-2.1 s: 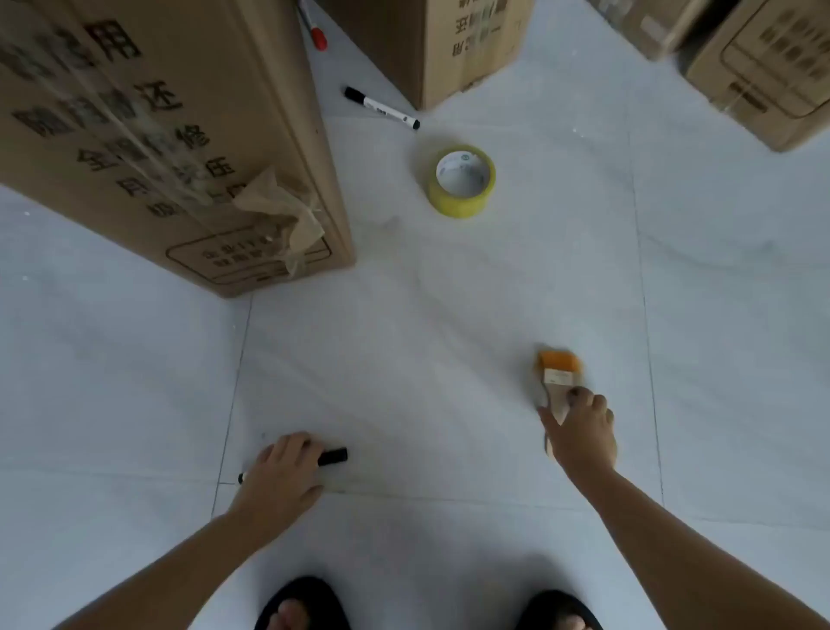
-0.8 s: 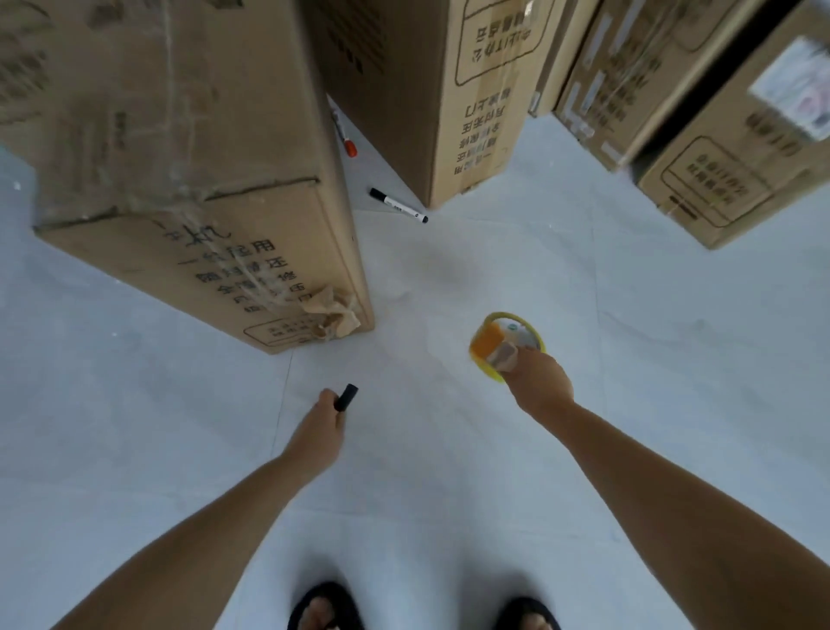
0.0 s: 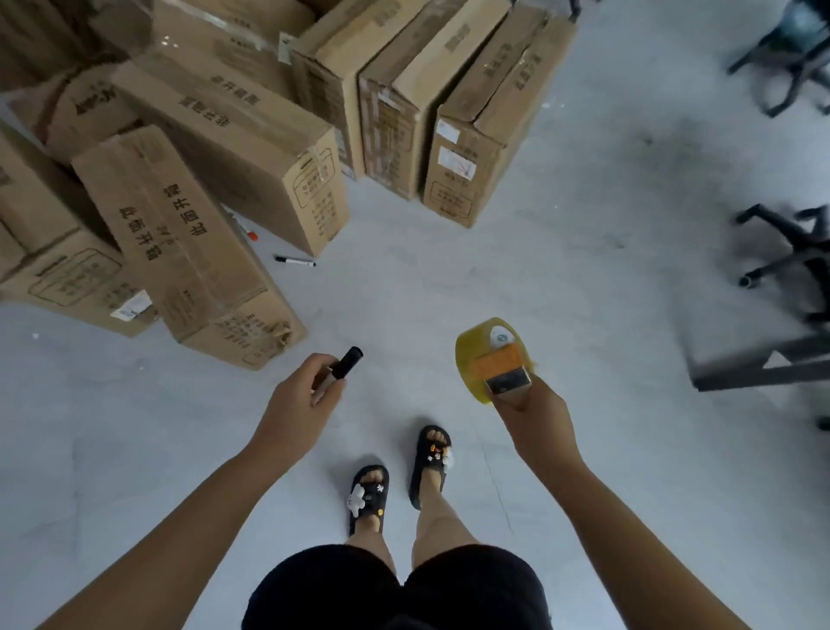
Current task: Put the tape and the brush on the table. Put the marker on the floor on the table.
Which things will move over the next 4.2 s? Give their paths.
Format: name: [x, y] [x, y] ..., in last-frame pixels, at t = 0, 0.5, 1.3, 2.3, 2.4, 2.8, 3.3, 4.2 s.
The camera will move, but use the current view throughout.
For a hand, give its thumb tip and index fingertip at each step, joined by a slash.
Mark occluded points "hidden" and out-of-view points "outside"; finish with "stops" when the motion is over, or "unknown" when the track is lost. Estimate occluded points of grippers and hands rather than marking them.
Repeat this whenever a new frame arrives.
black-capped white marker: [335, 375] [574, 462] outside outside outside outside outside outside
orange-bristled paintbrush: [506, 378] outside outside outside outside outside outside outside
yellow tape roll: [492, 359] outside outside outside outside outside outside outside
left hand: [343, 379]/[345, 375] [556, 463]/[571, 468] outside outside outside outside outside outside
right hand: [499, 392]/[515, 409] outside outside outside outside outside outside outside

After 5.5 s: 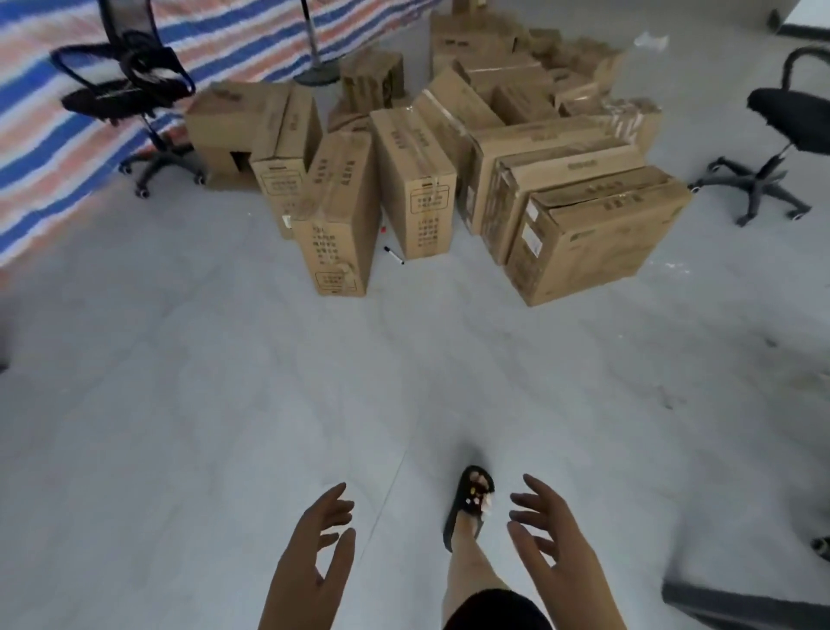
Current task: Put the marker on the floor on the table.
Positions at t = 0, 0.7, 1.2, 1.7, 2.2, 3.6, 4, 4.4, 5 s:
black-capped white marker: [394, 255] [394, 255] [394, 255] [394, 255] [394, 255] [384, 223] [363, 138] [375, 81] [484, 84]
red-capped white marker: [384, 227] [384, 227] [384, 227] [384, 227] [384, 227] [396, 205] [407, 124] [430, 75] [528, 146]
long taped cardboard box: [412, 179] [412, 179] [412, 179] [412, 179] [429, 179] [437, 174] [429, 186] stops
left hand: [353, 539]/[355, 485] [368, 216]/[367, 178] [353, 121]/[351, 109] [380, 178]/[378, 175] [391, 242]/[384, 247] [386, 229]/[385, 229] [365, 149]/[364, 148] [375, 95]/[378, 91] [476, 121]/[483, 101]
right hand: [506, 531]/[512, 490] [450, 205]/[451, 180] [412, 119]/[413, 107] [392, 170]/[392, 171] [384, 221]/[387, 225] [396, 207]/[399, 207] [406, 133]/[407, 127] [430, 90]/[429, 79] [513, 165]/[523, 152]

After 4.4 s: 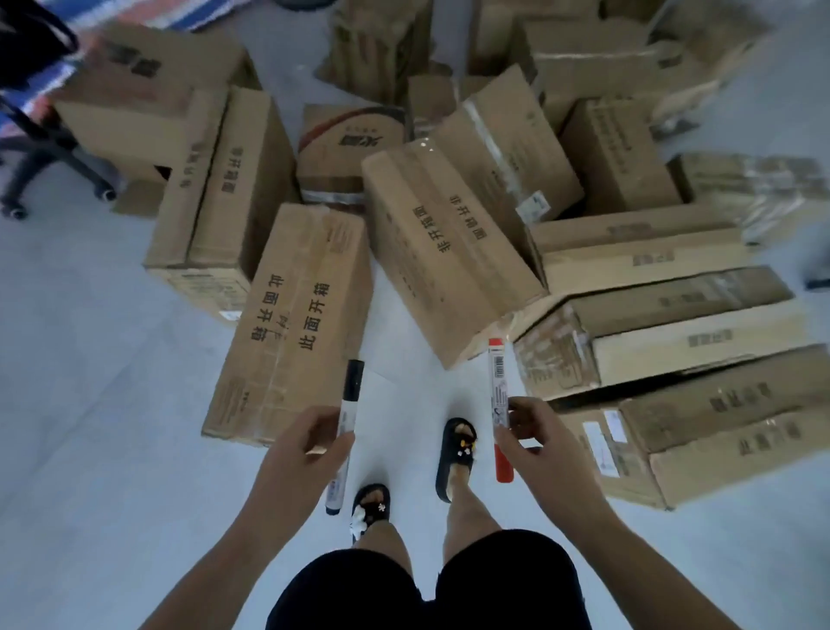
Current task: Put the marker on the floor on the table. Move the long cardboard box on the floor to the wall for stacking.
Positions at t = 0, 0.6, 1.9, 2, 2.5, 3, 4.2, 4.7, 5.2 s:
black-capped white marker: [345, 435] outside hidden hidden hidden hidden hidden hidden hidden
red-capped white marker: [501, 409] outside hidden hidden hidden hidden hidden hidden hidden
left hand: [347, 428]/[355, 419] outside unknown
right hand: [495, 428]/[497, 412] outside unknown

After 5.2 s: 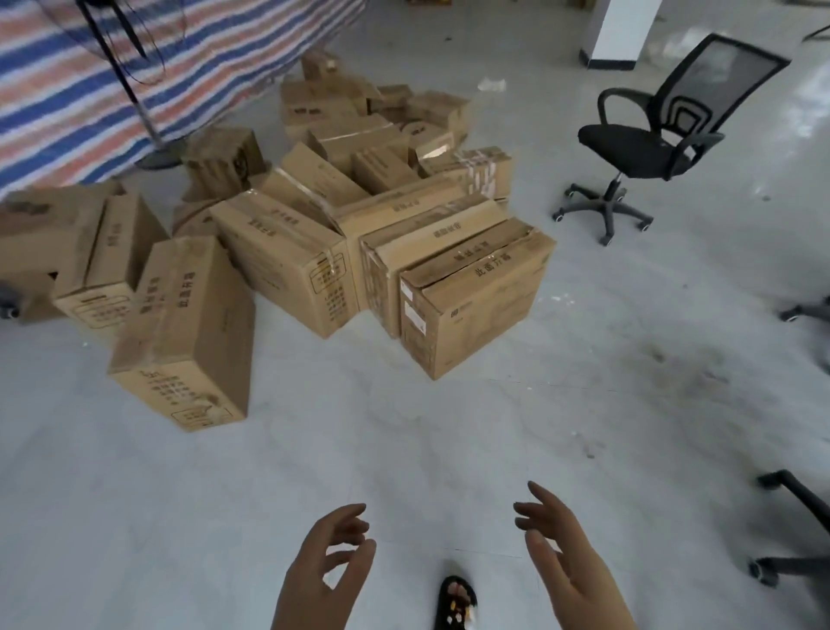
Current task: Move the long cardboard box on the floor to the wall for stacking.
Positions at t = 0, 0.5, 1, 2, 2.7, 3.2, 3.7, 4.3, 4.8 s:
long cardboard box with white labels: [476, 292] [476, 292] [476, 292] [479, 283] [472, 247] [421, 236] [339, 244] [177, 427] outside
left hand: [372, 542]/[376, 514] [318, 305]/[325, 282] [372, 223]/[377, 217] [426, 265]/[427, 262] [428, 195]/[423, 199] [355, 189]/[353, 192] [247, 222]/[249, 228] [9, 502]/[17, 510] unknown
right hand: [523, 538]/[513, 496] [429, 317]/[431, 293] [440, 252]/[447, 245] [455, 288]/[463, 288] [475, 225]/[483, 232] [418, 211]/[434, 211] [349, 213]/[361, 203] [208, 379]/[205, 365] unknown

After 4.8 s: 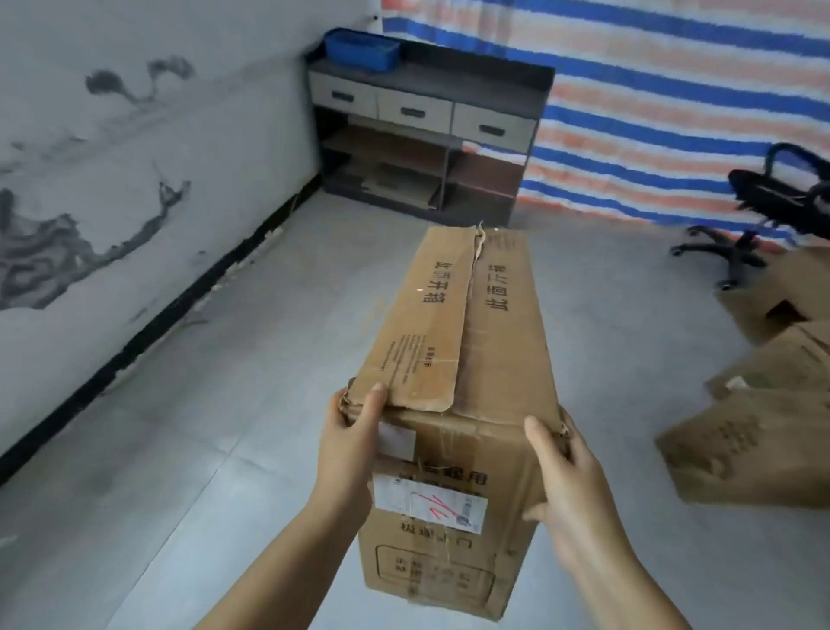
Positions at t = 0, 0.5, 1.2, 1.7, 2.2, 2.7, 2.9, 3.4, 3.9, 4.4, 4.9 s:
long cardboard box with white labels: [456, 396] [155, 389] outside outside outside outside outside outside outside hidden hidden
left hand: [383, 381]/[378, 382] [15, 422]/[21, 428] outside outside outside outside outside outside outside outside outside
right hand: [531, 417]/[533, 399] [191, 351]/[210, 344] outside outside outside outside outside outside outside outside outside

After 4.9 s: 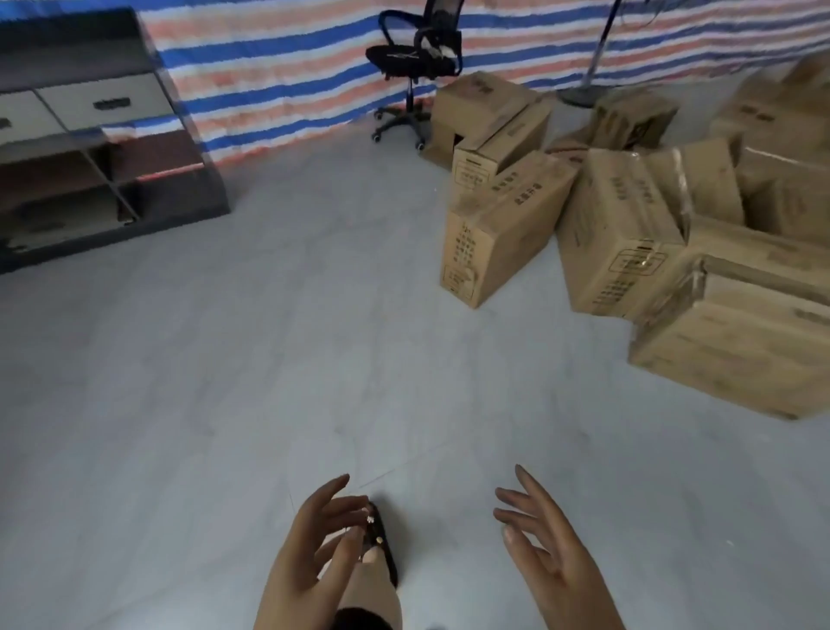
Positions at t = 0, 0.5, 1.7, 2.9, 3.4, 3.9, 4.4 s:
long cardboard box with torn tape: [506, 227] [506, 227] [506, 227] [512, 212] [497, 193] [404, 250] [181, 514]
left hand: [353, 539]/[368, 493] [416, 238]/[423, 214] [455, 194]/[446, 197] [492, 131]/[489, 132] [505, 129]/[498, 134] [418, 221]/[412, 221] outside
right hand: [498, 534]/[501, 472] [513, 275]/[520, 235] [504, 217]/[514, 221] [553, 150]/[553, 151] [583, 129]/[586, 129] [500, 185]/[494, 177] [242, 438]/[224, 420]

